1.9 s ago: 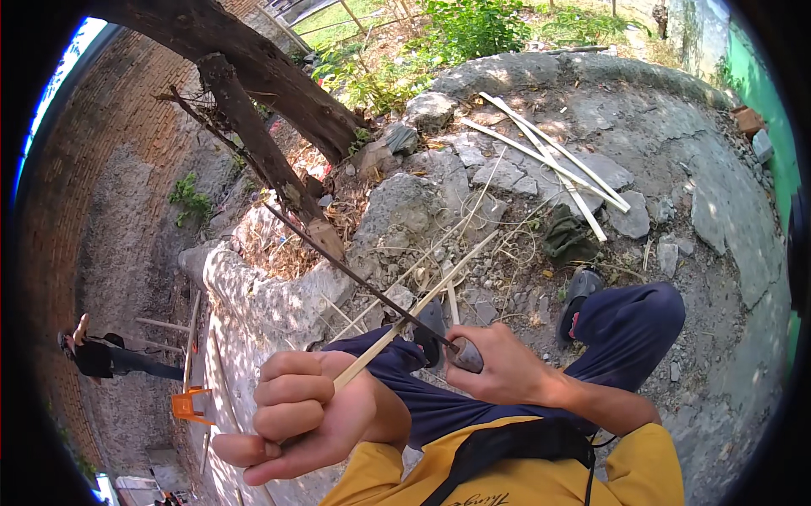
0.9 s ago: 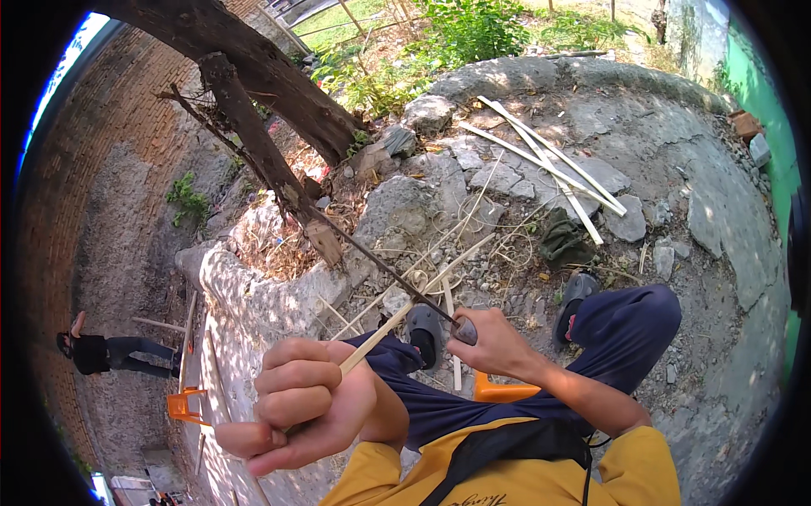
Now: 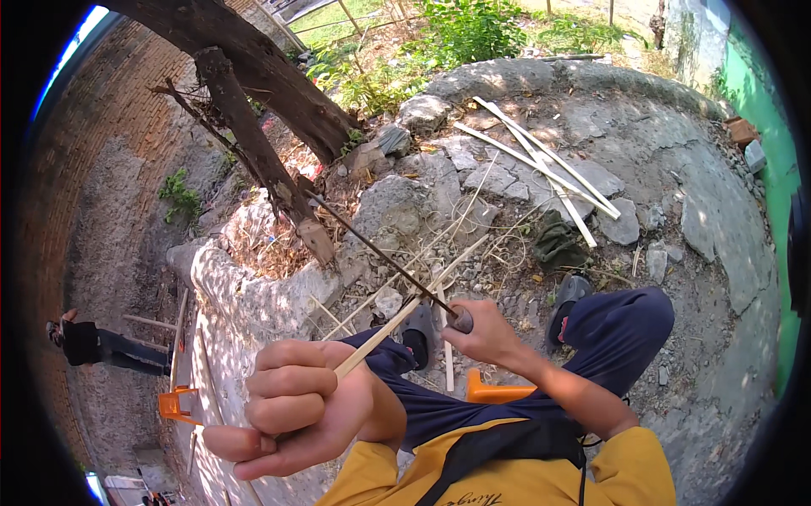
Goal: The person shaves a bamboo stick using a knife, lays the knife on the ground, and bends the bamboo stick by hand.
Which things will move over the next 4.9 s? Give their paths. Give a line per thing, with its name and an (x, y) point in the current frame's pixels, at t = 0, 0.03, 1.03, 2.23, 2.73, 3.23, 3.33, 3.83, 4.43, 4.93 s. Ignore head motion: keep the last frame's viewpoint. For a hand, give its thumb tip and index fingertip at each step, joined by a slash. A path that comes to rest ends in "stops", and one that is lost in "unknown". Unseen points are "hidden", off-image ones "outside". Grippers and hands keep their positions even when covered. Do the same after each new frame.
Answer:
long dark machete knife: (399, 269) (411, 265) (409, 272) (406, 265) (400, 261) (415, 256) (400, 263) (413, 260) (437, 252) (418, 265)
long pale bamboo stick: (390, 326) (391, 327) (383, 333) (359, 323) (355, 319) (351, 317) (358, 320) (355, 320) (337, 308) (331, 289)
left hand: (238, 473)/(261, 424) (241, 472)/(266, 424) (373, 330)/(395, 329) (319, 323)/(362, 330) (318, 318)/(359, 326) (314, 314)/(356, 324) (320, 318)/(360, 327) (326, 319)/(361, 329) (295, 294)/(341, 316) (299, 286)/(323, 270)
right hand: (442, 333)/(450, 327) (447, 326)/(455, 319) (456, 321)/(462, 306) (443, 312)/(450, 302) (435, 309)/(443, 300) (441, 303)/(448, 297) (434, 310)/(441, 302) (443, 307)/(450, 300) (449, 292)/(459, 291) (435, 308)/(444, 310)

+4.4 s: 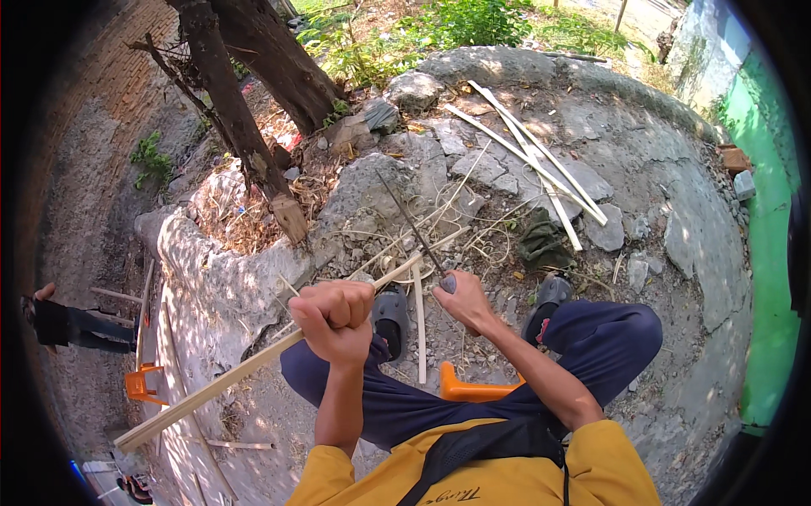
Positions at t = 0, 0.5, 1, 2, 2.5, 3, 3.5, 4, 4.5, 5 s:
long dark machete knife: (423, 243) (402, 256) (399, 250) (411, 251) (421, 253) (417, 251) (409, 250) (403, 252) (406, 250) (439, 252)
long pale bamboo stick: (323, 320) (321, 307) (321, 289) (318, 286) (322, 282) (317, 285) (319, 281) (313, 282) (312, 281) (309, 273)
left hand: (274, 307)/(325, 327) (284, 310)/(309, 278) (321, 261)/(359, 283) (311, 262)/(350, 280) (317, 261)/(356, 280) (310, 263)/(349, 282) (305, 262)/(344, 283) (293, 262)/(336, 282) (289, 262)/(332, 282) (302, 256)/(337, 271)
right hand: (434, 288)/(444, 286) (419, 304)/(427, 306) (416, 300)/(426, 298) (423, 288)/(431, 292) (424, 286)/(431, 289) (427, 286)/(434, 287) (423, 286)/(429, 284) (422, 283)/(428, 280) (420, 281)/(426, 282) (439, 276)/(447, 284)

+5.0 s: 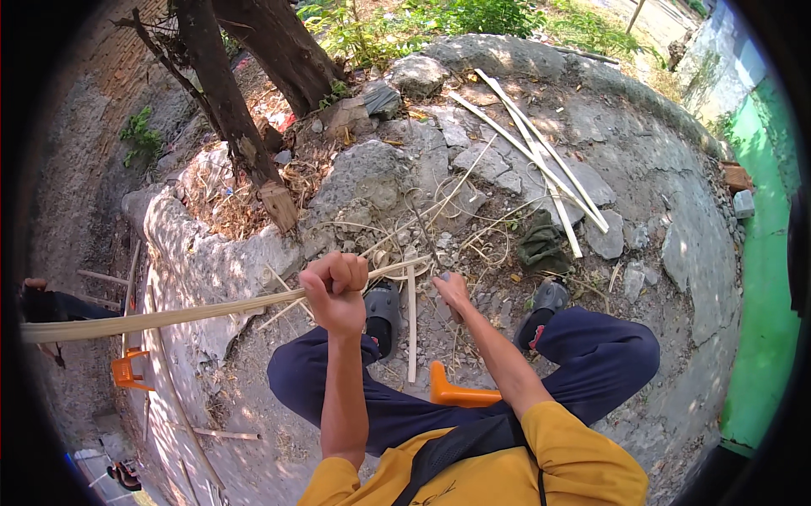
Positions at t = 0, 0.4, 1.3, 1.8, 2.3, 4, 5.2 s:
long dark machete knife: (432, 250) (433, 247) (439, 297) (406, 297) (407, 294) (423, 291) (429, 291)
long pale bamboo stick: (299, 293) (296, 270) (313, 306) (317, 357) (317, 362) hidden (324, 338)
left hand: (292, 278)/(330, 288) (385, 256)/(369, 253) (342, 280)/(367, 303) (327, 322)/(356, 338) (325, 326)/(356, 341) unknown
right hand: (431, 275)/(438, 283) (430, 272)/(434, 282) (441, 319)/(449, 322) (423, 330)/(427, 327) (423, 325)/(428, 321) (433, 320)/(439, 317) (436, 318)/(441, 319)

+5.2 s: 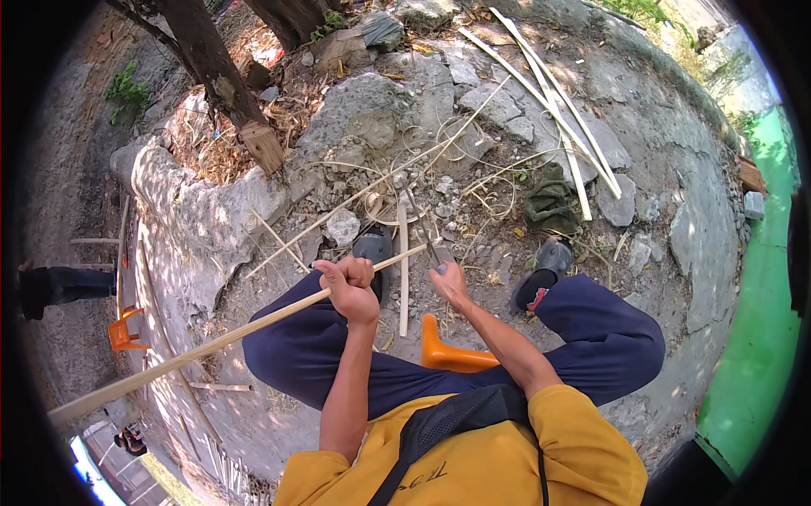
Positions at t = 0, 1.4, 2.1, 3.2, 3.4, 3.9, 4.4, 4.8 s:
long dark machete knife: (427, 239) (421, 247) (443, 262) (455, 272) (453, 270) (458, 276) (454, 269) (454, 271)
long pale bamboo stick: (307, 301) (308, 309) (304, 292) (299, 232) (308, 217) (338, 194) (321, 203) (318, 209)
left hand: (315, 261)/(350, 284) (321, 267)/(352, 288) (321, 252)/(352, 275) (330, 215)/(361, 248) (332, 205)/(361, 240) (351, 193)/(377, 229) (348, 199)/(374, 234) (344, 201)/(369, 237)
right hand: (433, 269)/(438, 270) (434, 284)/(439, 283) (444, 289)/(449, 292) (457, 304)/(463, 299) (455, 302)/(462, 303) (463, 297)/(466, 308) stops

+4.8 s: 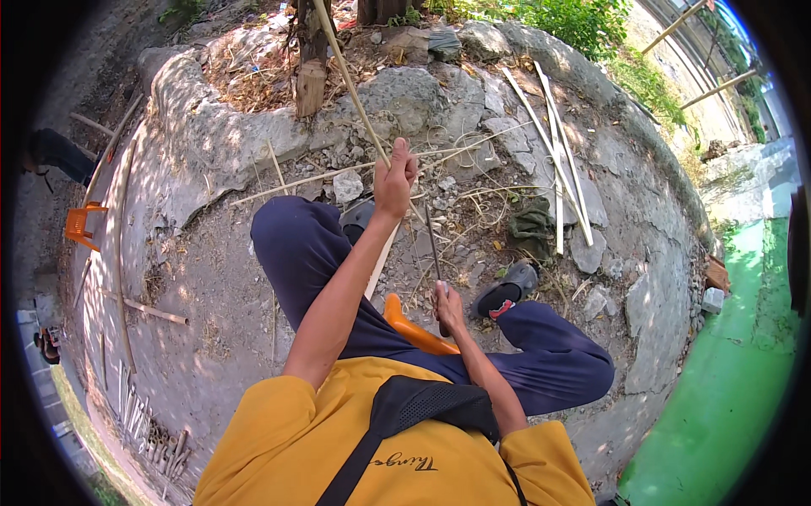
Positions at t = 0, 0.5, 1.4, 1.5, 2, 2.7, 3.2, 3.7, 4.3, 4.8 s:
long pale bamboo stick: (371, 133) (359, 130) (360, 135) (363, 136) (363, 132) (351, 141) stops
left hand: (397, 134)/(399, 174) (383, 128)/(389, 167) (385, 130)/(390, 168) (389, 129)/(389, 166) (385, 129)/(387, 167) (382, 131)/(385, 169) (382, 133)/(383, 170) (382, 131)/(384, 168) stops

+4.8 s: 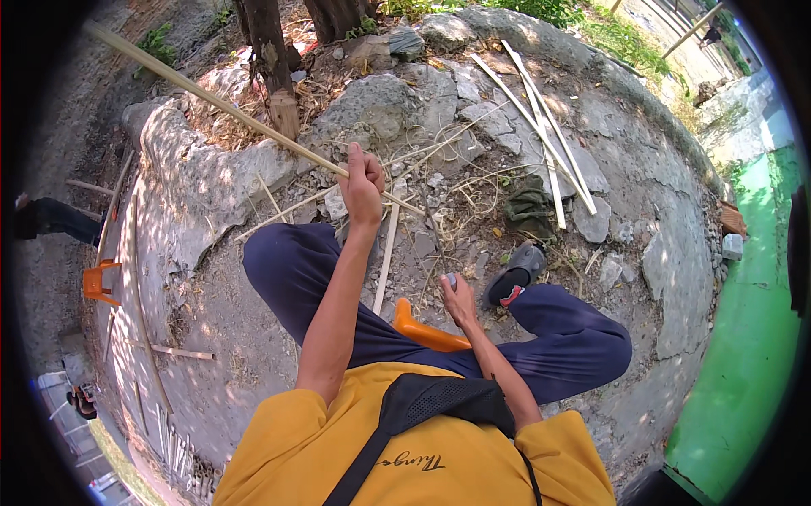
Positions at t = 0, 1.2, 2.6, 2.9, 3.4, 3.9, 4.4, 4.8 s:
long dark machete knife: (441, 250) (444, 266) (494, 204) (516, 183) (509, 164) (516, 154) (504, 153) (475, 175)
long pale bamboo stick: (323, 162) (323, 172) (431, 87) (447, 97) (487, 129) (473, 109) (423, 101) (357, 90)
left hand: (351, 143)/(364, 180) (359, 155)/(369, 189) (440, 140)/(446, 136) (452, 152)/(452, 150) (477, 180)/(458, 170) (473, 151)/(469, 148) (433, 97)/(457, 88) (314, 29)/(375, 46)
right hand: (443, 274)/(448, 283) (451, 279)/(455, 291) (495, 238)/(486, 252) (523, 234)/(516, 247) (492, 229)/(498, 227) (494, 217)/(498, 215) (488, 222)/(493, 220) (486, 250)/(484, 256)

